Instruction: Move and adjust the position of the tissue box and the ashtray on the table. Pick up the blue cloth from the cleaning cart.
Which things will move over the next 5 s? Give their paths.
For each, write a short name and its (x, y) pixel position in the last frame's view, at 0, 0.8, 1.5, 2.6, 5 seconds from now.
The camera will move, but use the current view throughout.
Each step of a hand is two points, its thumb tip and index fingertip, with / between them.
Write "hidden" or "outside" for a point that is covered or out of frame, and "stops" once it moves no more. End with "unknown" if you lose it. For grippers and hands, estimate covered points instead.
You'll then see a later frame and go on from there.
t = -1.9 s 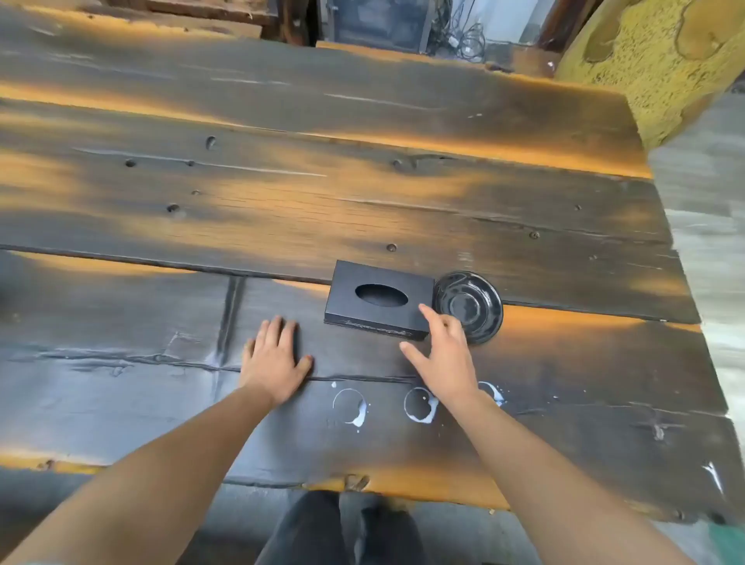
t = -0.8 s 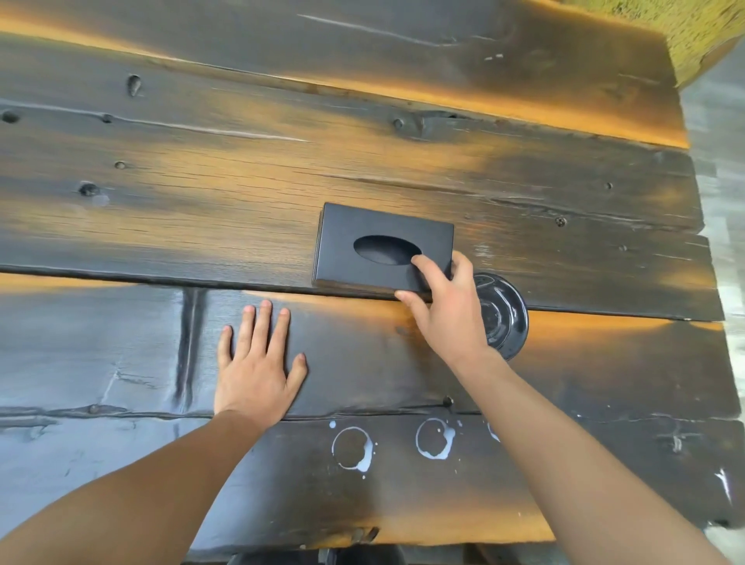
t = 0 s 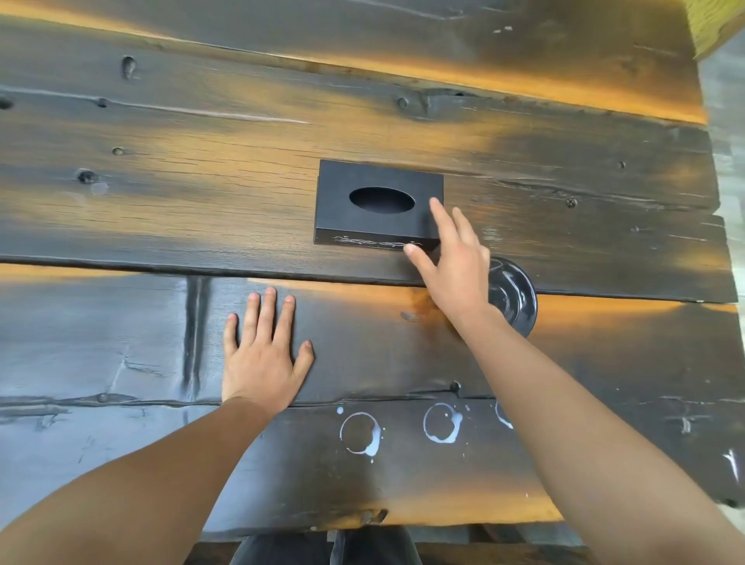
round black ashtray: (508, 298) (492, 301) (491, 234) (484, 221) hidden
left hand: (303, 340)/(282, 298) (302, 339)/(281, 297) (301, 338)/(280, 296) (302, 341)/(283, 300) outside
right hand: (411, 243)/(437, 202) (504, 345)/(508, 341) (502, 276)/(510, 270) (509, 380)/(507, 375) outside

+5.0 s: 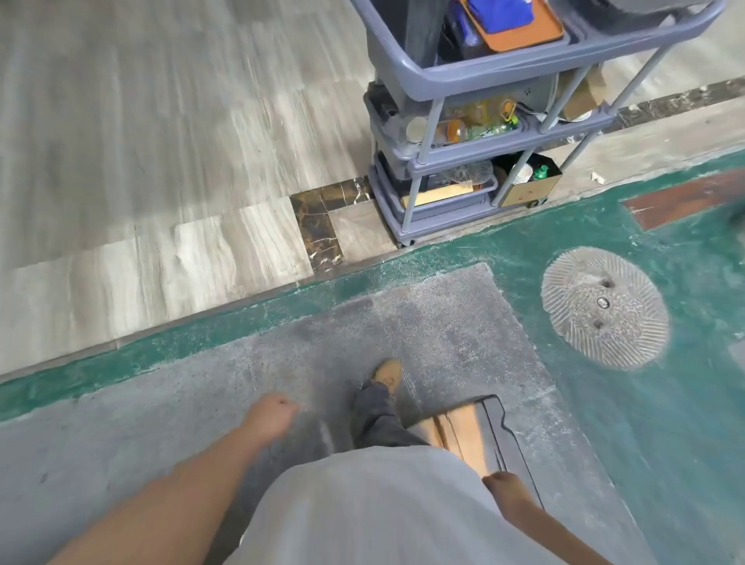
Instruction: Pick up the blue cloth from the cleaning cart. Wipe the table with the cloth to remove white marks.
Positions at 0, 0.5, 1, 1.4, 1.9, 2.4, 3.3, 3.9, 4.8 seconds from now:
bright blue cloth with white tag: (501, 12) (501, 12) (501, 12) (501, 12) (493, 7) (488, 17) (458, 82) (396, 231) (274, 330)
left hand: (290, 414)/(287, 421) (328, 273)/(327, 278) (364, 194)/(366, 195) (476, 56)/(473, 64) (467, 67)/(454, 77) (470, 62)/(454, 76) (462, 177)/(458, 184) (481, 360)/(493, 359) (387, 512)/(392, 500)
right hand: (489, 488)/(489, 496) (492, 344)/(488, 348) (491, 136)/(489, 142) (517, 11)/(514, 15) (488, 13)/(480, 2) (487, 20)/(483, 20) (467, 72)/(457, 83) (395, 229)/(406, 226) (261, 356)/(273, 338)

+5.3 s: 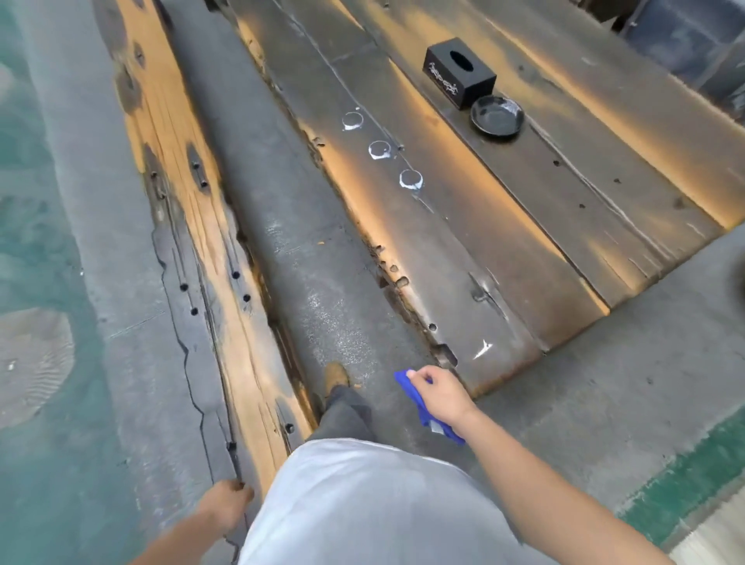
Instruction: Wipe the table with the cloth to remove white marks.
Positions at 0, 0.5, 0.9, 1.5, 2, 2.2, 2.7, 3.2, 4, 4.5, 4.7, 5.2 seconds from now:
bright blue cloth with white tag: (424, 404) (406, 279) (412, 200) (364, 73) (355, 79) (357, 81) (353, 96) (345, 132) (398, 97) (397, 105) (391, 110) (372, 138)
left hand: (246, 494)/(244, 510) (275, 304)/(272, 308) (292, 212)/(289, 219) (263, 137)/(260, 144) (330, 96)/(341, 90) (331, 104)/(342, 92) (331, 101)/(343, 87) (334, 99)/(346, 87) (355, 122)/(370, 111) stops
right hand: (410, 375)/(417, 395) (407, 264)/(409, 280) (418, 198)/(412, 208) (365, 80)/(371, 92) (346, 96)/(363, 95) (345, 100)/(362, 95) (338, 114)/(354, 106) (333, 150)/(347, 150) (396, 112)/(405, 114) (378, 120)/(394, 114) (374, 125)/(387, 120) (353, 158)/(370, 149)

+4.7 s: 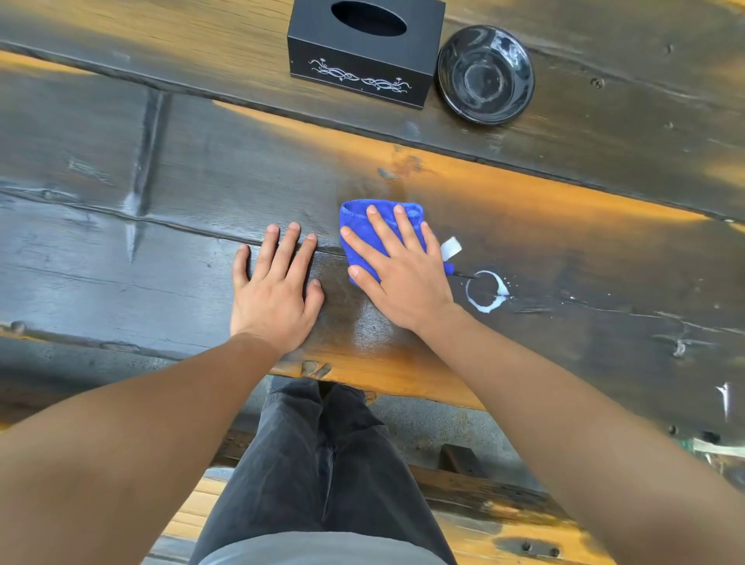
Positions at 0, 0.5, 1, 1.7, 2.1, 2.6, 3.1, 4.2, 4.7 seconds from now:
bright blue cloth with white tag: (387, 240) (413, 314) (462, 377) (479, 214) (499, 283) (505, 365) (490, 287) (579, 287) (585, 297)
left hand: (309, 281)/(303, 237) (310, 280)/(304, 236) (358, 285)/(355, 241) (368, 287)/(366, 247) (368, 286)/(368, 245) (368, 284)/(367, 245) (368, 285)/(366, 244) (368, 286)/(366, 247) (308, 236)/(288, 187)
right hand: (356, 266)/(352, 231) (386, 343)/(385, 302) (468, 362)/(457, 340) (433, 236)/(446, 195) (453, 296)/(469, 258) (472, 374)/(476, 346) (486, 267)/(489, 246) (552, 279)/(581, 256) (503, 101)/(499, 121)

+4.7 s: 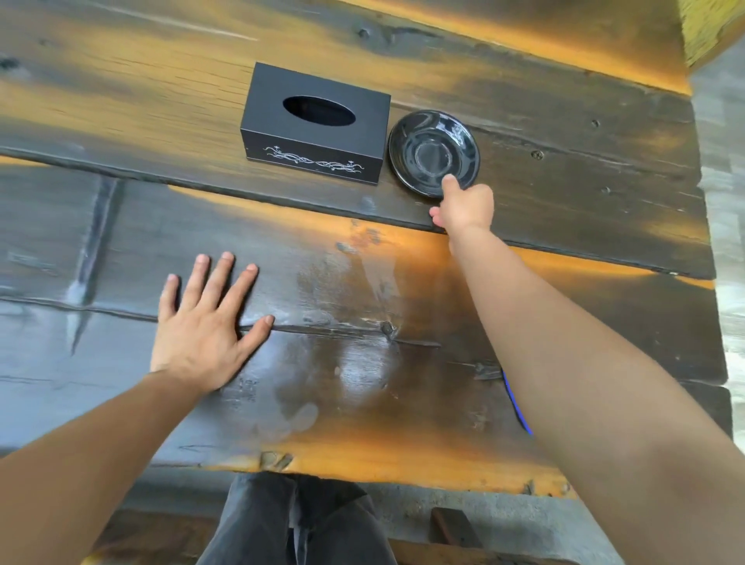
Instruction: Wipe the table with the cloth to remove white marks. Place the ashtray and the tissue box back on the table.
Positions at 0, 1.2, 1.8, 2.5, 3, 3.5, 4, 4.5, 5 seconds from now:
black tissue box: (315, 122) (315, 122) (315, 122) (318, 118) (316, 148) (308, 236) stops
round black ashtray: (433, 154) (435, 291) stops
left hand: (265, 315)/(245, 266) (264, 315)/(245, 265) (263, 313)/(245, 264) (205, 298)/(181, 249) (203, 296)/(181, 247) (202, 295)/(181, 247) (203, 296)/(180, 247) (202, 294)/(183, 247) (273, 378)/(265, 345)
right hand: (452, 178)/(450, 194) (472, 323)/(473, 301) (476, 304)/(501, 296) (323, 160)/(346, 113) (332, 185)/(344, 147) (323, 275)/(341, 236) (323, 284)/(343, 241) (347, 306)/(375, 262) (481, 394)/(504, 366)

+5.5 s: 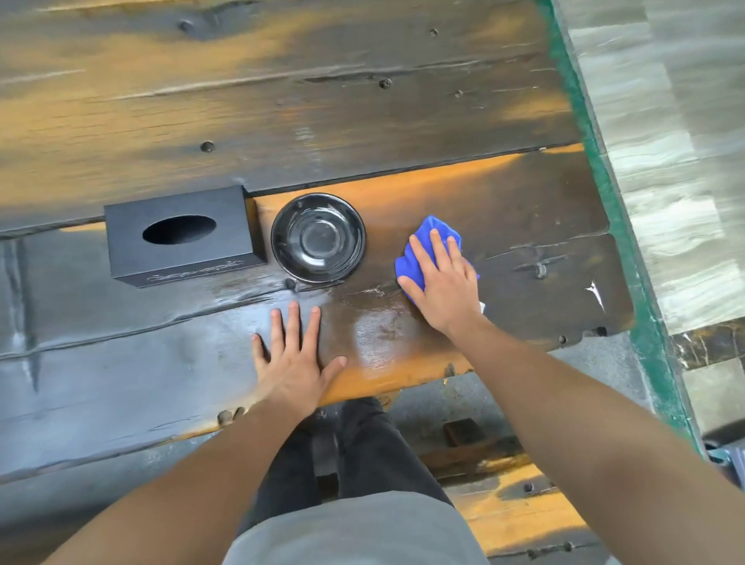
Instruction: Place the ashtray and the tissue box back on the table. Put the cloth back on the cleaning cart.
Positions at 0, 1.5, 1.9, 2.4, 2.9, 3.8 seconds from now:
bright blue cloth with white tag: (431, 256) outside outside (727, 526) outside outside
left hand: (342, 353)/(310, 307) (469, 411)/(452, 403) (563, 398)/(540, 400) (603, 330)/(596, 338) outside outside
right hand: (405, 277)/(417, 242) outside outside (743, 503)/(739, 523) outside outside

